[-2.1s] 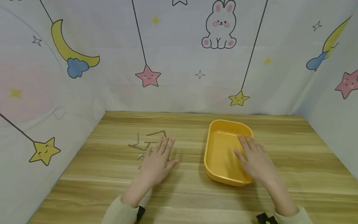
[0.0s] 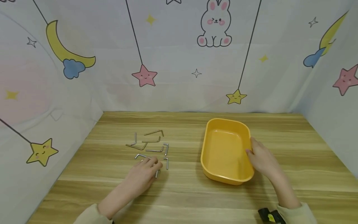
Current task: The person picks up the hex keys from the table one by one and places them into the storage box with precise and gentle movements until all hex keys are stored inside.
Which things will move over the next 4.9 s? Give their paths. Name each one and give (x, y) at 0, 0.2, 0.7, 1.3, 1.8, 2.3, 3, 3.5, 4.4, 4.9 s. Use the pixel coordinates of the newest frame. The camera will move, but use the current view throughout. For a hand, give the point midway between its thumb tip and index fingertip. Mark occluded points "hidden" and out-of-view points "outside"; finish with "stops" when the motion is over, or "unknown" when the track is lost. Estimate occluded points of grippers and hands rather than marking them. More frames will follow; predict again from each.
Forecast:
large silver hex key: (157, 174) (157, 174) (157, 174) (157, 174) (157, 174) (157, 174) (159, 177) (162, 179) (177, 177) (192, 175)
left hand: (155, 169) (155, 169) (155, 169) (156, 168) (158, 168) (158, 168) (159, 169) (161, 170) (169, 174) (183, 173)

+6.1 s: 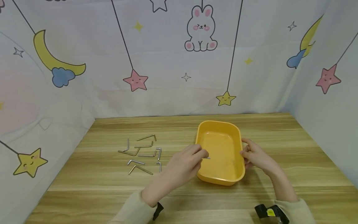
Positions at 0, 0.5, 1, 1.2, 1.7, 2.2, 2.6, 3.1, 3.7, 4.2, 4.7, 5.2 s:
large silver hex key: (206, 158) (210, 157) (210, 158) (210, 157) (211, 160) (215, 170) stops
left hand: (200, 157) (205, 154) (206, 157) (205, 157) (207, 159) (206, 158) (206, 159) (201, 161) (192, 165) (185, 169) (172, 172) (162, 172)

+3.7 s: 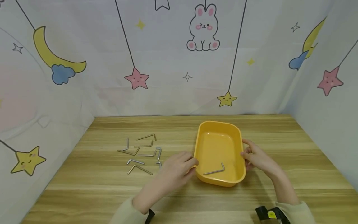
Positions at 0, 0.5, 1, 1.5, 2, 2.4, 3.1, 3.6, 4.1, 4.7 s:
left hand: (193, 165) (185, 169) (172, 172) (162, 173) (155, 170) (150, 169) stops

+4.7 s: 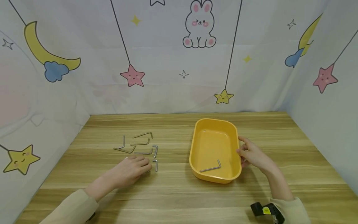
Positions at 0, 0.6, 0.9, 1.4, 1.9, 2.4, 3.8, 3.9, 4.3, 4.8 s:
long brass-colored hex key: hidden hidden hidden (156, 171) (159, 172) (164, 170) (181, 166) (184, 165) (189, 163) (199, 158)
left hand: (146, 169) (148, 169) (148, 169) (148, 168) (153, 169) (158, 168) (174, 163) (175, 162) (181, 160) (192, 155)

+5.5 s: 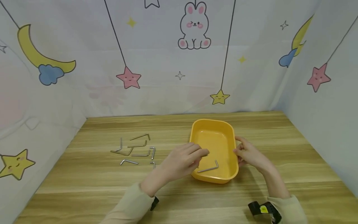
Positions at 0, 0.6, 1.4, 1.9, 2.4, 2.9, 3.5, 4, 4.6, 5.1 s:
long brass-colored hex key: (205, 155) (201, 166) (200, 164) (200, 161) stops
left hand: (201, 154) (202, 154) (200, 154) (199, 151) (198, 147) (196, 148) (190, 156) (183, 160) (174, 164) (156, 164)

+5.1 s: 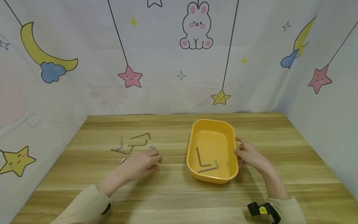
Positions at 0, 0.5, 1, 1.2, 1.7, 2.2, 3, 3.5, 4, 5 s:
medium silver hex key: (124, 160) hidden hidden hidden hidden hidden hidden hidden hidden (186, 146)
left hand: (156, 164) (147, 164) (140, 162) (137, 162) (134, 161) (135, 159) (137, 158) (140, 156) (148, 157) (178, 153)

